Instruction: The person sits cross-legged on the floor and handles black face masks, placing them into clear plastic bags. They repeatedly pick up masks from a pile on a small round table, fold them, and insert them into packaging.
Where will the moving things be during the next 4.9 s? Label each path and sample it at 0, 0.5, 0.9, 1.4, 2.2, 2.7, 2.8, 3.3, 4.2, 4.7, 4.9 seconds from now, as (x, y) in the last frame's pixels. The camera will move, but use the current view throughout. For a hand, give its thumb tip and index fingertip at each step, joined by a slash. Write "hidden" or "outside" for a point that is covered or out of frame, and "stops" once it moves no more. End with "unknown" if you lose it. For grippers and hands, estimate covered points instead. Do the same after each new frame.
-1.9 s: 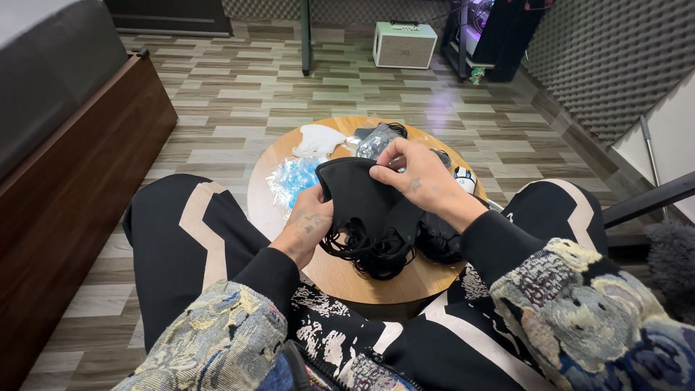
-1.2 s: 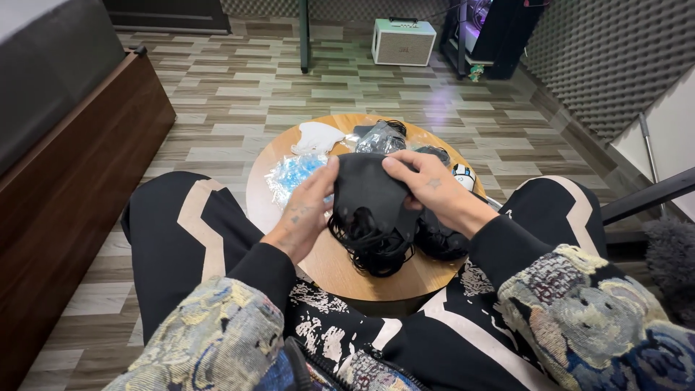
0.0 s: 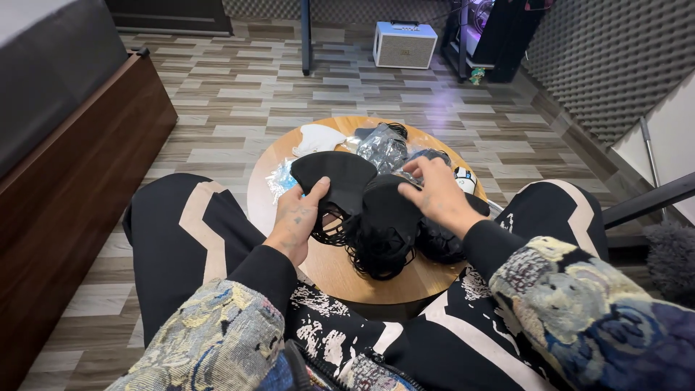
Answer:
stack of black face masks: (335, 185) (339, 187) (338, 186) (335, 181) (357, 198) (370, 200) (370, 200) (364, 208) (352, 192) (338, 194) (338, 192)
black face mask: (391, 209) (391, 209) (397, 201) (410, 200) (372, 189) hidden hidden hidden hidden hidden hidden
left hand: (329, 178)/(331, 187) (335, 178)/(334, 185) (336, 179)/(334, 184) (330, 173)/(330, 181) (347, 160)/(364, 182) (356, 171)/(357, 174) (348, 158)/(351, 163) (332, 156)/(350, 157) (356, 184)/(349, 190) (340, 186)/(332, 187) (340, 187)/(331, 188)
right hand: (401, 188)/(407, 173) (407, 198)/(415, 181) (416, 181)/(418, 178) (431, 168)/(423, 168) (389, 162)/(397, 165) (383, 162)/(381, 168) (389, 165)/(384, 173) (384, 177)/(372, 190) (391, 157)/(387, 171) (399, 207)/(407, 182) (402, 202)/(412, 182)

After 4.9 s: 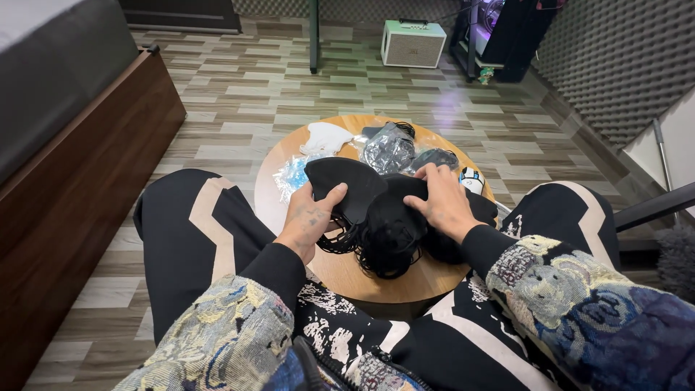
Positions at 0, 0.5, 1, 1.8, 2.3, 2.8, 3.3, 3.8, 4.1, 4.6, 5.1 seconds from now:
stack of black face masks: (345, 189) (344, 189) (342, 183) (350, 195) (366, 202) (378, 206) (380, 208) (373, 205) (374, 202) (350, 190) (353, 193)
black face mask: (396, 206) (401, 201) (433, 172) (371, 189) (375, 195) hidden hidden hidden hidden hidden hidden
left hand: (347, 183)/(338, 184) (347, 182)/(338, 184) (344, 176)/(335, 179) (371, 181)/(368, 190) (363, 158)/(369, 178) (375, 168)/(361, 175) (350, 161)/(358, 159) (338, 153)/(351, 158) (380, 185)/(380, 198) (350, 181)/(348, 190) (352, 184)/(348, 189)
right hand: (408, 201)/(418, 181) (418, 182)/(421, 176) (452, 153)/(450, 147) (383, 164)/(390, 165) (388, 168)/(395, 169) (387, 169)/(386, 182) (394, 173)/(386, 190) (391, 173)/(382, 184) (380, 160)/(374, 166) (403, 205)/(411, 182) (411, 194)/(422, 182)

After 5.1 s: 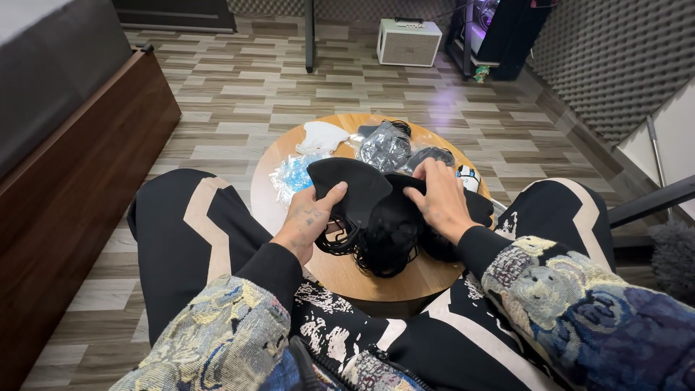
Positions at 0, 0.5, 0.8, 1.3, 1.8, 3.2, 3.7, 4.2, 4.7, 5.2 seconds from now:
stack of black face masks: (350, 191) (345, 185) (344, 176) (351, 189) (363, 197) (361, 194) (338, 180) (351, 184) (351, 188) (367, 205)
black face mask: (400, 202) (429, 175) (392, 204) (375, 194) (376, 193) (374, 188) (395, 192) (426, 191) (389, 196) (379, 198)
left hand: (348, 182)/(344, 187) (344, 175)/(340, 183) (346, 172)/(345, 183) (358, 184)/(361, 193) (356, 151)/(366, 170) (361, 169)/(361, 175) (339, 168)/(338, 171) (346, 170)/(346, 173) (370, 177)/(372, 188) (358, 154)/(372, 174)
right hand: (408, 192)/(418, 180) (446, 158)/(441, 153) (400, 177)/(397, 171) (375, 169)/(385, 162) (381, 165)/(391, 159) (394, 158)/(402, 159) (423, 167)/(417, 170) (438, 163)/(434, 166) (380, 165)/(388, 162) (371, 165)/(379, 159)

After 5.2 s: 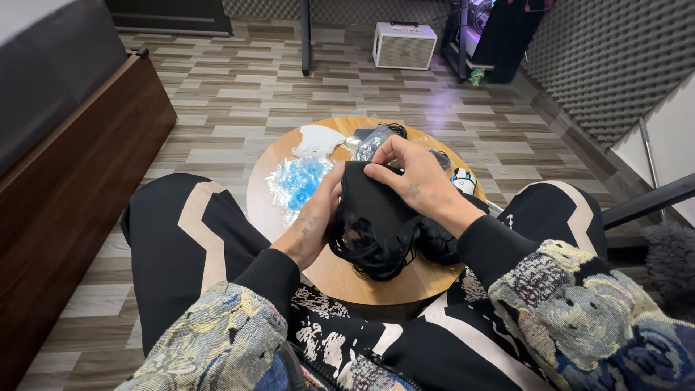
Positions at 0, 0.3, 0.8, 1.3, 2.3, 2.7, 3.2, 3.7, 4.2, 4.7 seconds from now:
stack of black face masks: (364, 209) (370, 198) (366, 206) (369, 201) (340, 189) (340, 186) (337, 186) (348, 197) (365, 199) (374, 199)
black face mask: hidden hidden hidden hidden (390, 207) (400, 199) (418, 197) (368, 191) (372, 193) hidden
left hand: (354, 158)/(368, 177) (362, 178)/(366, 184) (339, 159)/(351, 155) (370, 179)/(375, 189) (344, 178)/(340, 193) (343, 180)/(339, 195) (342, 175)/(341, 190) (365, 189)/(361, 200) (352, 151)/(367, 176) (351, 157)/(353, 160)
right hand: (367, 169)/(375, 162) (377, 160)/(379, 171) (383, 172)/(382, 195) (376, 159)/(374, 170) (404, 192)/(413, 184) (423, 171)/(417, 167) (434, 175)/(436, 166) (381, 163)/(387, 167) (384, 164)/(393, 167) (392, 168)/(387, 174)

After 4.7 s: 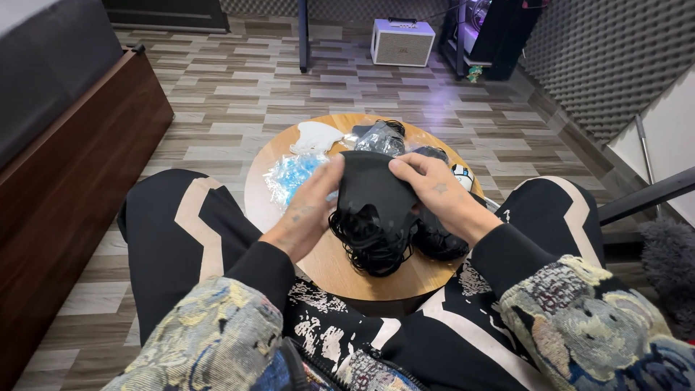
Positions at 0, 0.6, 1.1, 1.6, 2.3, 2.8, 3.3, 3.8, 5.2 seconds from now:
stack of black face masks: (372, 195) (367, 199) (341, 189) (340, 188) (339, 186) (325, 179) (346, 197) (361, 198) (388, 182)
black face mask: hidden hidden hidden (391, 205) (425, 175) (419, 199) (371, 194) (373, 194) hidden
left hand: (349, 152)/(351, 157) (338, 159)/(354, 168) (346, 179)/(337, 189) (348, 175)/(337, 185) (347, 172)/(337, 181) (330, 167)/(321, 175) (366, 189)/(357, 199) (348, 145)/(368, 169) (371, 167)/(362, 166)
right hand: (390, 164)/(385, 170) (384, 165)/(376, 175) (392, 177)/(395, 171) (400, 204)/(412, 183) (447, 157)/(450, 155) (441, 181)/(439, 179) (387, 168)/(395, 167) (391, 170)/(400, 166) (406, 146)/(402, 156)

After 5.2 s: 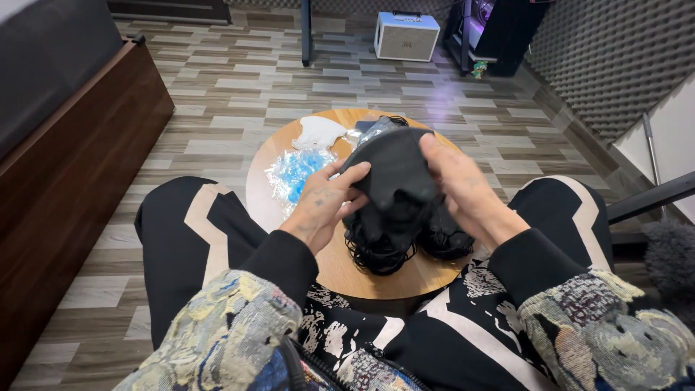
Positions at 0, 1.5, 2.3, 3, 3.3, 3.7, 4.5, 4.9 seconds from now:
stack of black face masks: (391, 179) (402, 196) (392, 192) (406, 168) (401, 172) (397, 174) (393, 181) (412, 182)
clear plastic bag: hidden (295, 200) (270, 168) (345, 153) (353, 177) (354, 182) (349, 186) (368, 213)
left hand: (375, 163)/(365, 162) (287, 220)/(251, 217) (265, 183)/(266, 179) (360, 176)/(347, 167) (355, 150)/(346, 113) (377, 144)/(383, 133) (337, 123)/(336, 131) (335, 131)/(333, 134)
right hand: (411, 142)/(406, 152) (407, 177)/(409, 193) (402, 177)/(401, 191) (408, 152)/(407, 158) (407, 163)/(409, 157) (404, 165)/(395, 161) (400, 174)/(396, 179) (416, 175)/(414, 180)

